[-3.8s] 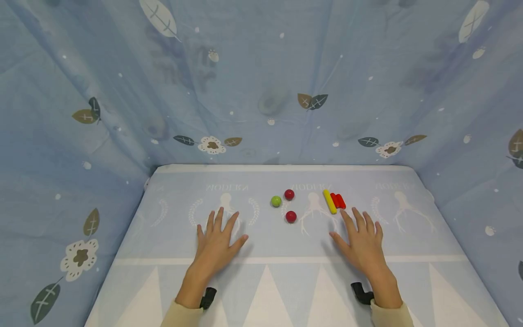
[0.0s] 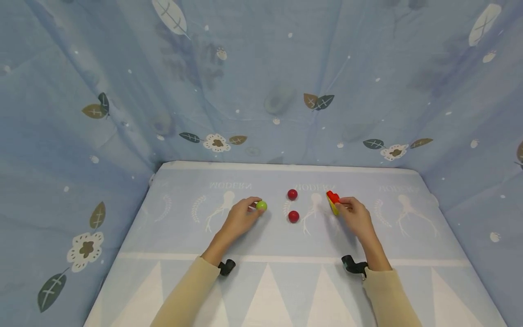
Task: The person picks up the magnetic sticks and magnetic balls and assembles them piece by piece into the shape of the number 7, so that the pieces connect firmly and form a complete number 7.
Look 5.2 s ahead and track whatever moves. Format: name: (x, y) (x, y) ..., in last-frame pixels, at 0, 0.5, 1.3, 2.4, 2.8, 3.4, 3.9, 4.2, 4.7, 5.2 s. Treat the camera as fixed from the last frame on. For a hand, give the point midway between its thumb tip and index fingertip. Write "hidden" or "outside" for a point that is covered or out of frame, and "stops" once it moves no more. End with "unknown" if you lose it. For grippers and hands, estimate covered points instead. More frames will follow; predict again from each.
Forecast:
green magnetic ball: (261, 206) (249, 216) (231, 224) (227, 227) stops
short red magnetic stick: (333, 198) (313, 204) (280, 216) (250, 223) (246, 225) (241, 227) stops
left hand: (261, 206) (247, 215) (230, 224) (226, 227) stops
right hand: (336, 202) (316, 209) (283, 220) (252, 225) (247, 226) (243, 228) (243, 228) (244, 227) (251, 224) (266, 221)

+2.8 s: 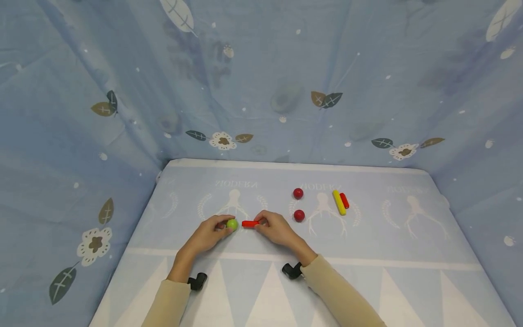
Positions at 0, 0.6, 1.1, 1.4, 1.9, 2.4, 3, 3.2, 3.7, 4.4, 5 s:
right hand: (252, 225) (248, 226) (248, 226) (249, 225) (256, 223) (272, 220) (298, 214) (303, 211) (300, 214) (297, 216) (295, 216)

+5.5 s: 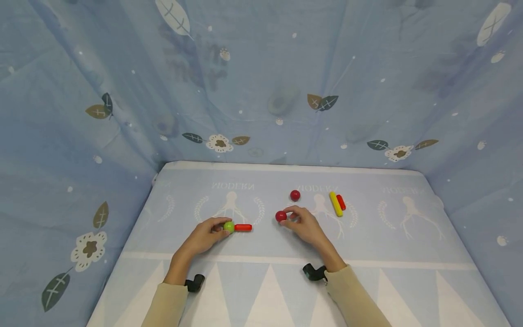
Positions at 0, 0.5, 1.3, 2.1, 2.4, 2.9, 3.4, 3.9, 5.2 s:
red magnetic ball: (280, 216) (267, 220) (259, 228) stops
right hand: (279, 218) (265, 222) (258, 230) (257, 230) (257, 229) (258, 229) (265, 223) (288, 215) (343, 201)

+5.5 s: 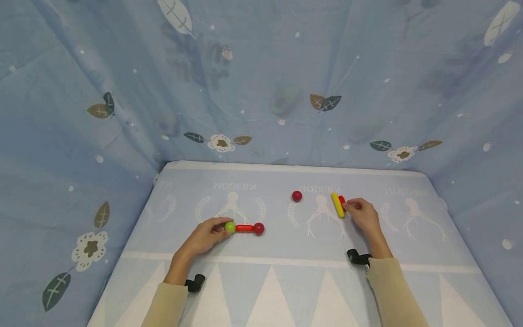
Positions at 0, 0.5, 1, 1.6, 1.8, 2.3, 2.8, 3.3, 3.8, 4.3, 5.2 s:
short red magnetic stick: (343, 203) (343, 203) (345, 202) (334, 202) (327, 202) (301, 212) (272, 228) (249, 245) (241, 257) (235, 268) (231, 274)
right hand: (345, 203) (345, 206) (347, 206) (336, 205) (330, 206) (303, 215) (274, 232) (252, 248) (242, 258) (237, 267) (231, 274)

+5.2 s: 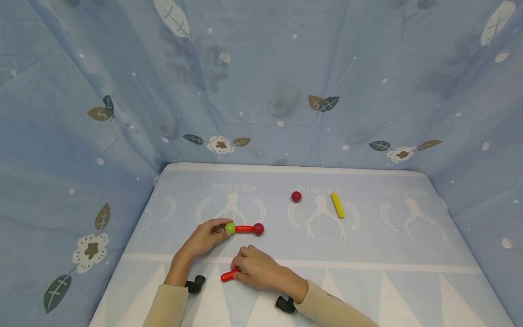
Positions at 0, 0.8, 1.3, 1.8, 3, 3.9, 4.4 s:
right hand: (231, 275) (249, 257) (283, 243) (315, 232) (341, 201) (335, 201) (336, 202)

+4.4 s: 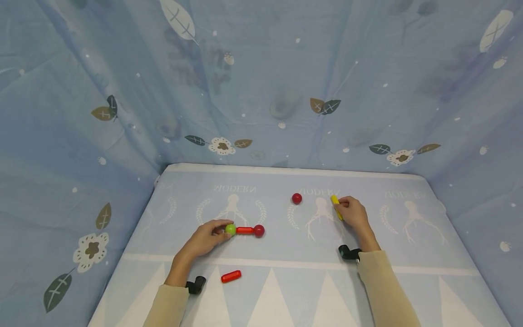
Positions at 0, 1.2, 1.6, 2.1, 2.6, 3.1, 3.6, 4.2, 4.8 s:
long yellow magnetic stick: (337, 208) (320, 214) (310, 219) (294, 228) (279, 236) (265, 245) (257, 252) (255, 252) (252, 251)
right hand: (336, 204) (320, 210) (309, 214) (293, 224) (279, 232) (265, 242) (256, 250) (255, 249) (252, 248)

